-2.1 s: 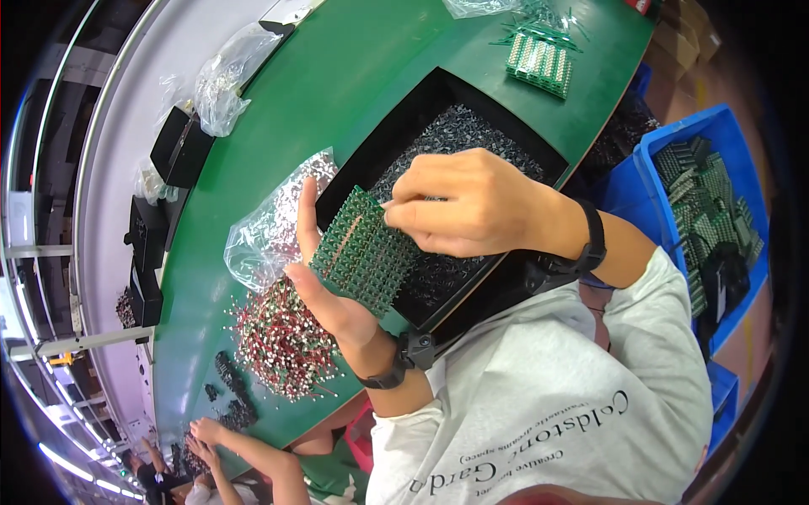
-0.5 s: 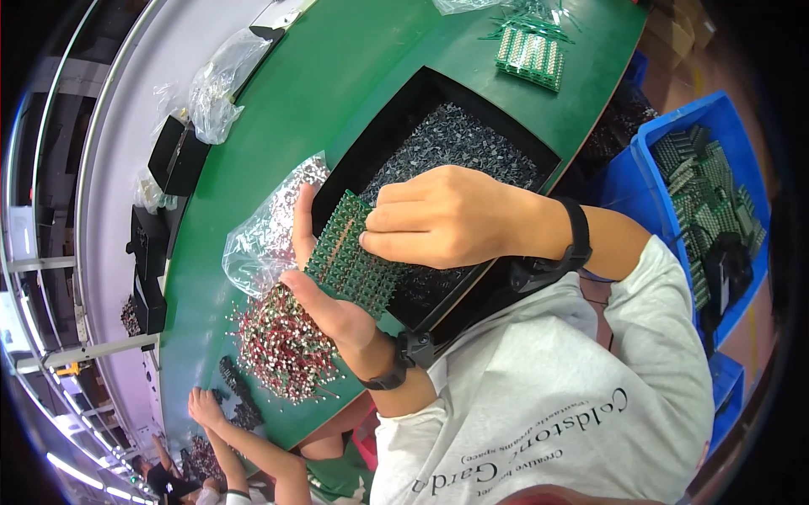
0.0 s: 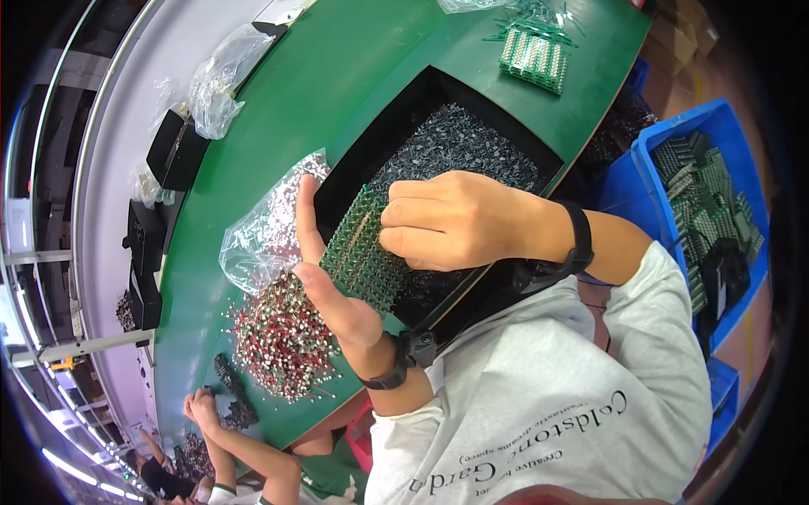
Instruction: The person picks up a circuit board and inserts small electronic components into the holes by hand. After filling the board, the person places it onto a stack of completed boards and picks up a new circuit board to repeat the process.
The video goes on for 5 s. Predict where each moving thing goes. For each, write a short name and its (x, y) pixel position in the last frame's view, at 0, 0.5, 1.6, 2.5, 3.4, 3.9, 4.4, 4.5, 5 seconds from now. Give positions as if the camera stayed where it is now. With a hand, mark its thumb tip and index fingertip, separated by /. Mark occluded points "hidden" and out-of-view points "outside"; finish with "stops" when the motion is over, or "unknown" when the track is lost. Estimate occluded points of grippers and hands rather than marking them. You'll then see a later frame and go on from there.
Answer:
green circuit board: (365, 252) (347, 258) (372, 197) (366, 249) (385, 202) (398, 205) (389, 207) (397, 207) (381, 239)
left hand: (284, 269)/(301, 186) (283, 278)/(297, 191) (364, 215)/(325, 167) (309, 288)/(326, 195) (383, 211)/(364, 168) (407, 206)/(360, 166) (394, 210)/(351, 169) (401, 211)/(354, 169) (329, 257)/(348, 176)
right hand: (409, 242)/(396, 234) (396, 246)/(382, 234) (428, 218)/(403, 218) (409, 278)/(397, 266) (444, 228)/(417, 225) (460, 226)/(443, 214) (443, 237)/(421, 235) (448, 235)/(426, 230) (421, 261)/(413, 258)

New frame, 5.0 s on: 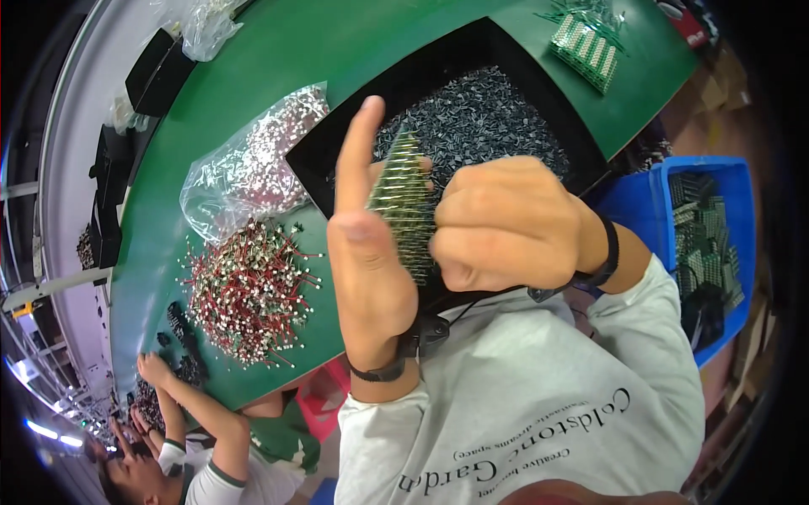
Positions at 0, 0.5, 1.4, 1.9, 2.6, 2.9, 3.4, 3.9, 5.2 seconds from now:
green circuit board: (403, 206) (395, 209) (404, 211) (409, 211) (389, 224) (393, 221) (358, 224) (354, 221) (350, 218)
left hand: (339, 224)/(365, 115) (313, 261)/(356, 112) unknown
right hand: (440, 241)/(438, 237) (432, 233)/(417, 224) (436, 250)/(418, 238) (446, 257)/(436, 250) (432, 221)/(427, 217) (435, 207)/(438, 210) (448, 185)/(435, 179) (427, 214)/(413, 208) (437, 208)/(422, 198)

